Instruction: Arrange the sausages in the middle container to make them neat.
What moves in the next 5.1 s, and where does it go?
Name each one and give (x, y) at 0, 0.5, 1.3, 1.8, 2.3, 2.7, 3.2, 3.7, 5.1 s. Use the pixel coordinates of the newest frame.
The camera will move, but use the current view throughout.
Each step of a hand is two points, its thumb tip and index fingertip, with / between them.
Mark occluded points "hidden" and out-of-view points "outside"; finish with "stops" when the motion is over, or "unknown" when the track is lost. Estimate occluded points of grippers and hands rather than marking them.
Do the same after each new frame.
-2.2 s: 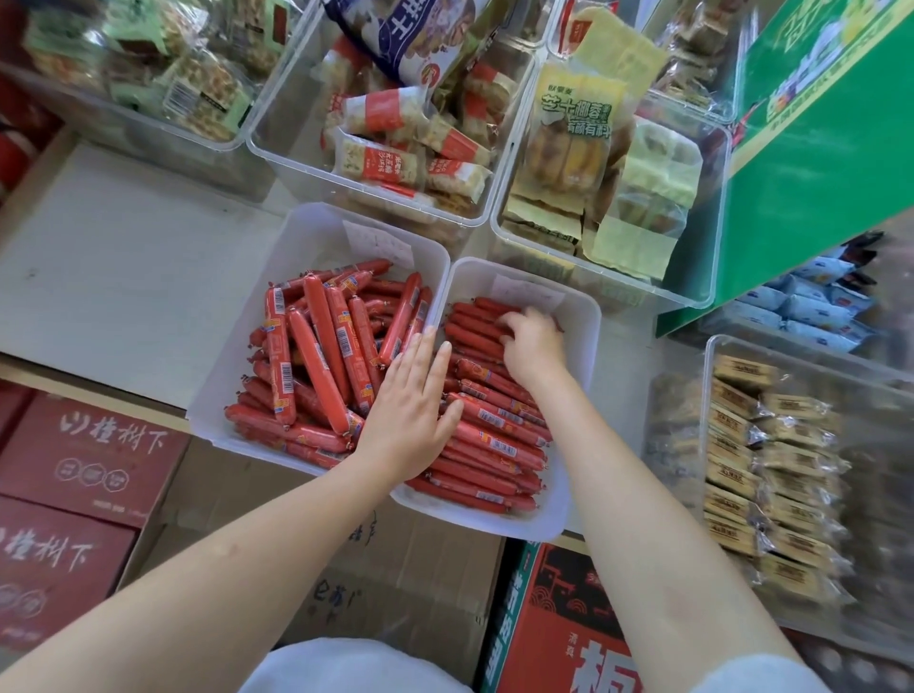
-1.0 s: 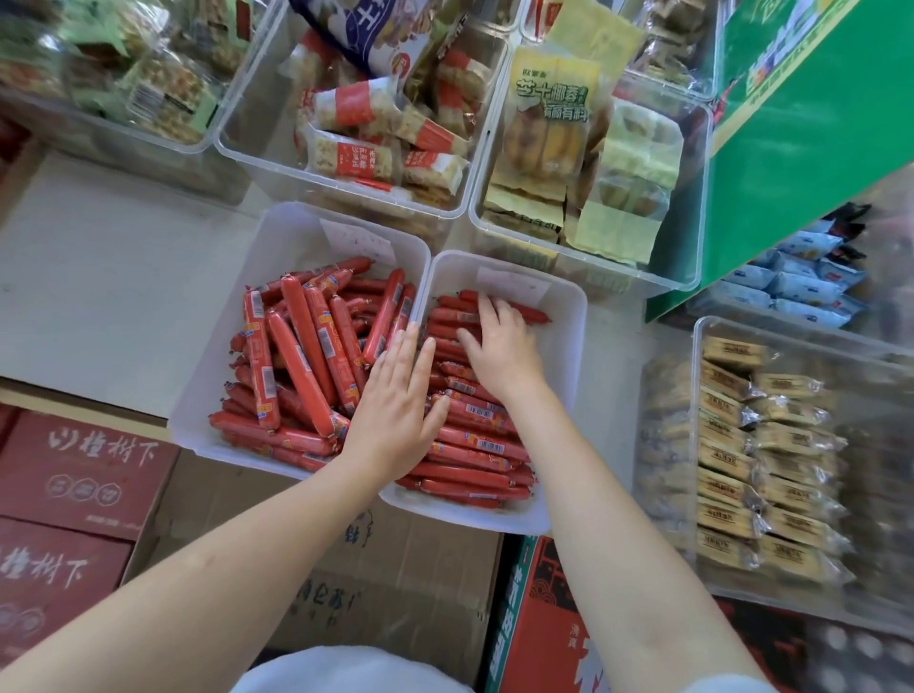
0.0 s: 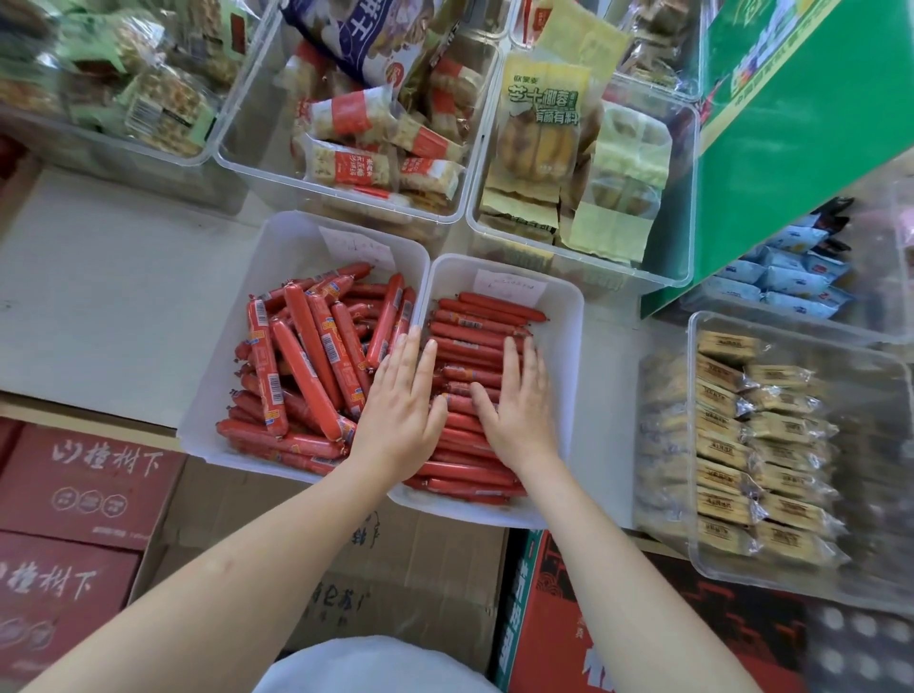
left hand: (443, 390)/(427, 336) (442, 392)/(428, 339) (443, 391)/(427, 337) (443, 390)/(427, 336) (446, 391)/(430, 337) (448, 399)/(432, 340) (447, 399)/(431, 340) (450, 403)/(431, 340) (437, 501)/(406, 415)
right hand: (476, 380)/(515, 339) (476, 398)/(522, 365) (481, 385)/(534, 365) (507, 334)/(540, 338) (496, 314)/(498, 319) (488, 306)/(517, 293) (471, 313)/(480, 289) (487, 327)/(514, 313) (465, 447)/(524, 426)

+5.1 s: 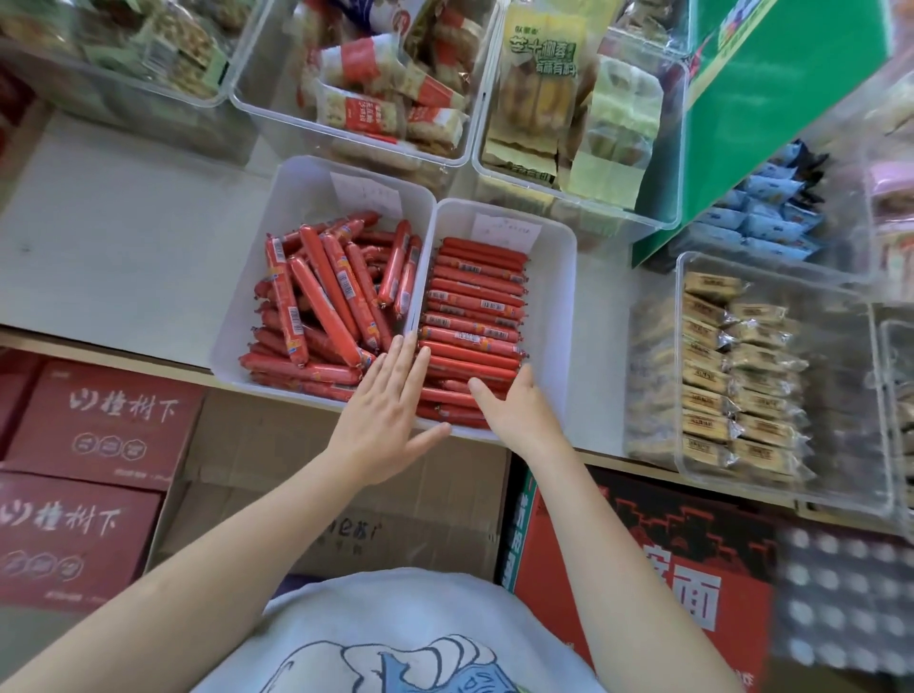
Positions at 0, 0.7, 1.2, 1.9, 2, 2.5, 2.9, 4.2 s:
left hand: (450, 419)/(420, 344) (451, 419)/(422, 343) (451, 419)/(421, 344) (462, 374)/(426, 305) stops
right hand: (474, 373)/(526, 360) (518, 356)/(550, 359) (512, 357)/(536, 368) (445, 390)/(462, 312) (447, 380)/(464, 298) (450, 282)/(484, 232) (440, 353)/(464, 304) (455, 266)/(491, 229)

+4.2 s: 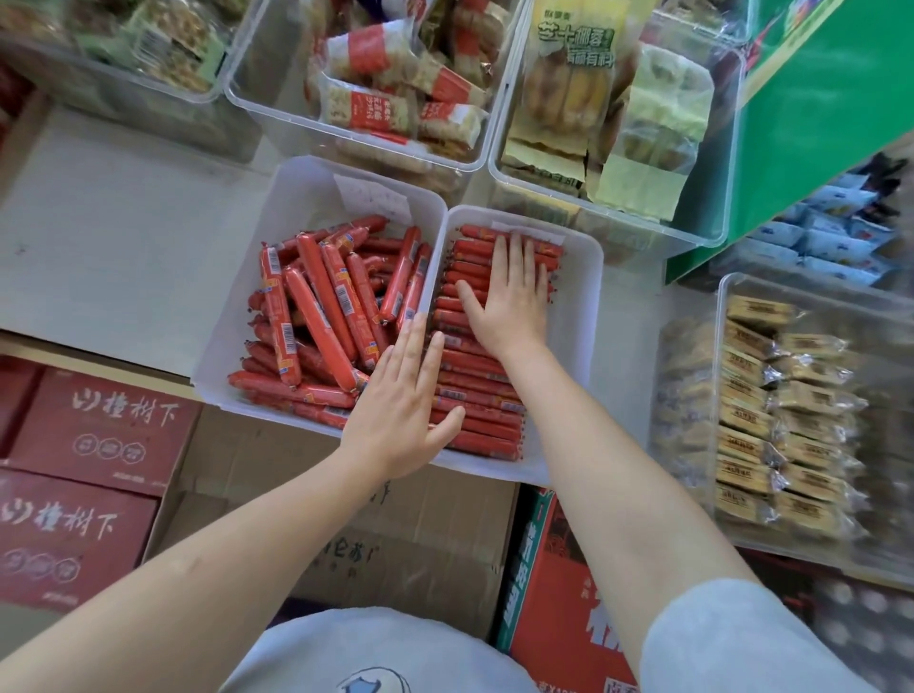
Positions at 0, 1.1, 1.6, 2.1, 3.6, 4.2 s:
left hand: (462, 403)/(434, 329) (461, 403)/(435, 329) (462, 403)/(436, 330) (459, 402)/(428, 326) (471, 365)/(438, 293) (473, 365)/(439, 295)
right hand: (465, 281)/(508, 239) (453, 286)/(502, 241) (488, 310)/(490, 288) (486, 389)/(481, 374) (537, 278)/(556, 281) (552, 264)/(538, 280)

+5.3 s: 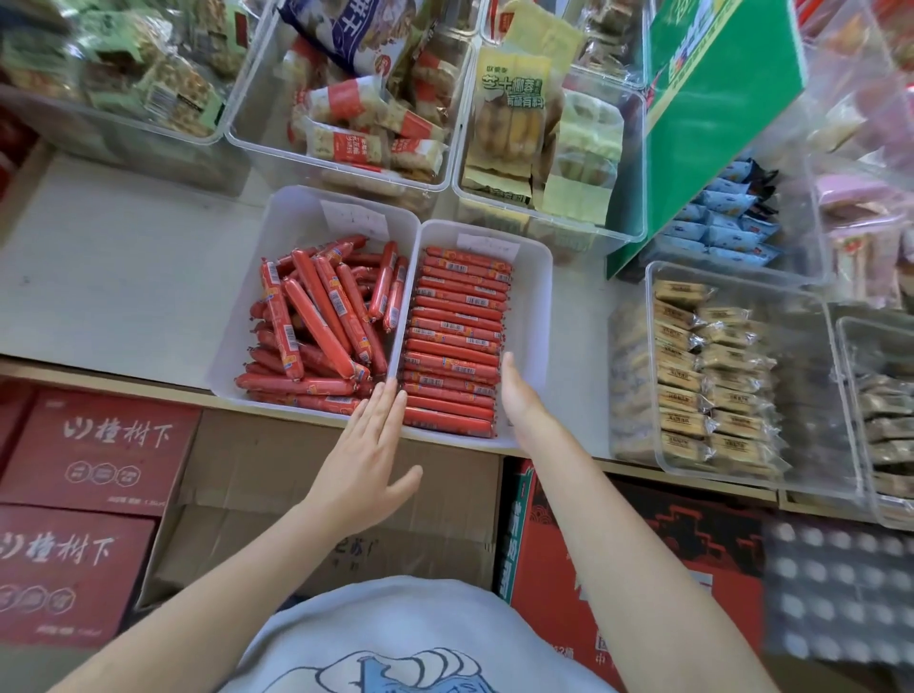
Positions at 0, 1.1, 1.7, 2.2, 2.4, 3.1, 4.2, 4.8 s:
red sausage with barcodes: (281, 319) (281, 319) (281, 319) (281, 319) (281, 319) (281, 319) (247, 323) (220, 315)
red sausage: (318, 327) (318, 327) (318, 327) (318, 327) (318, 327) (298, 306) (276, 314) (268, 310)
left hand: (422, 461)/(403, 388) (424, 468)/(403, 388) (423, 469)/(404, 388) (423, 468)/(406, 389) (419, 467)/(408, 388) (212, 322)/(217, 293) (199, 332)/(189, 300) (197, 332)/(183, 299)
right hand: (502, 346)/(487, 375) (433, 386)/(508, 376) (434, 366)/(506, 364) (468, 344)/(502, 352) (456, 342)/(498, 334) (266, 331)/(343, 282) (264, 336)/(302, 289) (268, 335)/(293, 285)

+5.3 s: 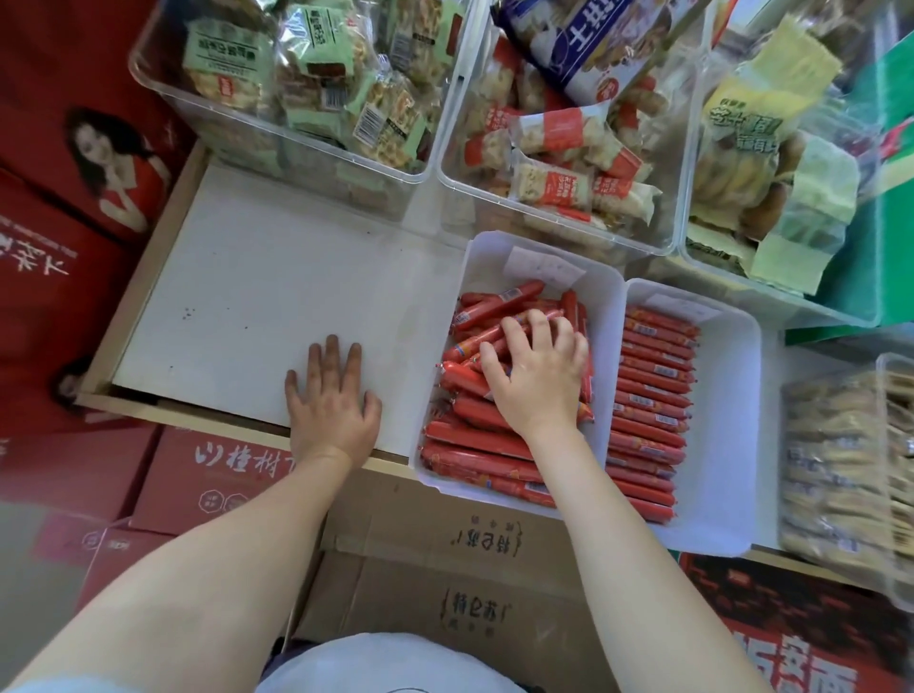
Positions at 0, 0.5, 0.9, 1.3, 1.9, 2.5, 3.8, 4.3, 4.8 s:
red sausage: (478, 383) (493, 399) stops
red sausage: (571, 317) (570, 305) (570, 307) (526, 286) (527, 282) (527, 282) hidden hidden hidden
red sausage: hidden hidden hidden hidden hidden hidden (506, 343) (510, 342) (561, 342)
right hand: (492, 343)/(509, 328) (537, 328)/(546, 321) (478, 359)/(484, 287) (496, 318)/(532, 275) (495, 335)/(534, 291) (538, 333)/(563, 334) (536, 333)/(573, 313) (536, 333)/(560, 322) (538, 358)/(567, 346)

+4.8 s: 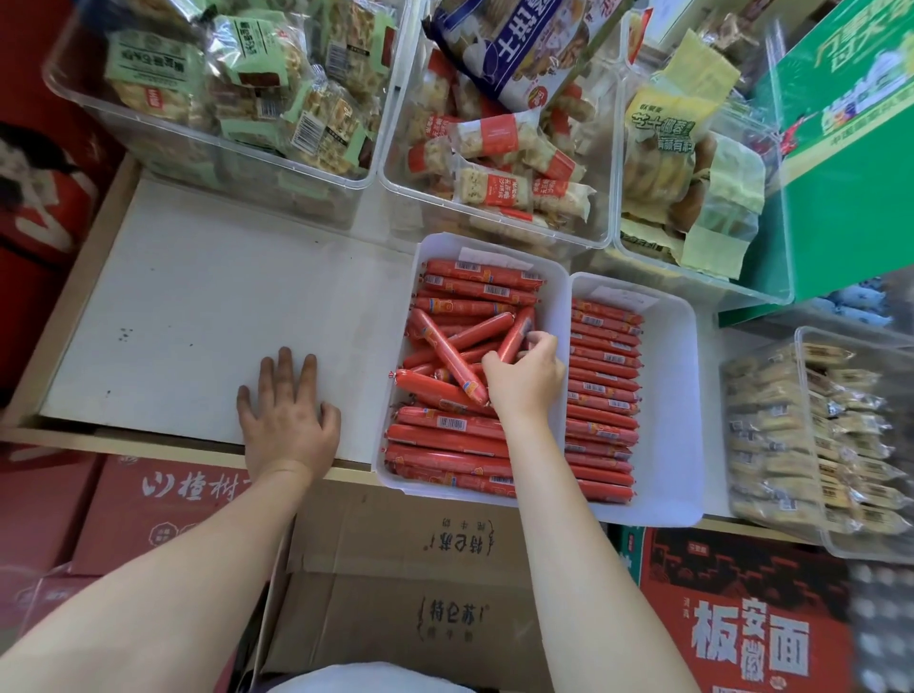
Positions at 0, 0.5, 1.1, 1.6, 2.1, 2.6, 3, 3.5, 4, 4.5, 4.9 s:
red sausage: (514, 337) (507, 313) (477, 294) (477, 294) hidden hidden hidden hidden hidden hidden hidden
red sausage: hidden hidden (537, 358) (571, 332) (473, 304) (469, 307) (469, 307) (469, 307) (469, 307) (469, 307) hidden
red sausage: (450, 356) (450, 356) (450, 356) (450, 356) (450, 356) (455, 332) (458, 322) (472, 320) (472, 320) (472, 320) hidden
handful of red sausages: (460, 363) (460, 363) (460, 363) (460, 363) (460, 363) (460, 363) (460, 363) (458, 362) (457, 358) (457, 358) (460, 301)
right hand: (493, 353)/(520, 341) (548, 327)/(551, 331) (520, 388)/(546, 370) (625, 328)/(610, 332) (451, 354)/(483, 309) (478, 330)/(471, 308) (488, 336)/(481, 308) (467, 381)/(467, 330) (441, 372)/(480, 350) (463, 392)/(467, 366) (471, 312)/(480, 255)

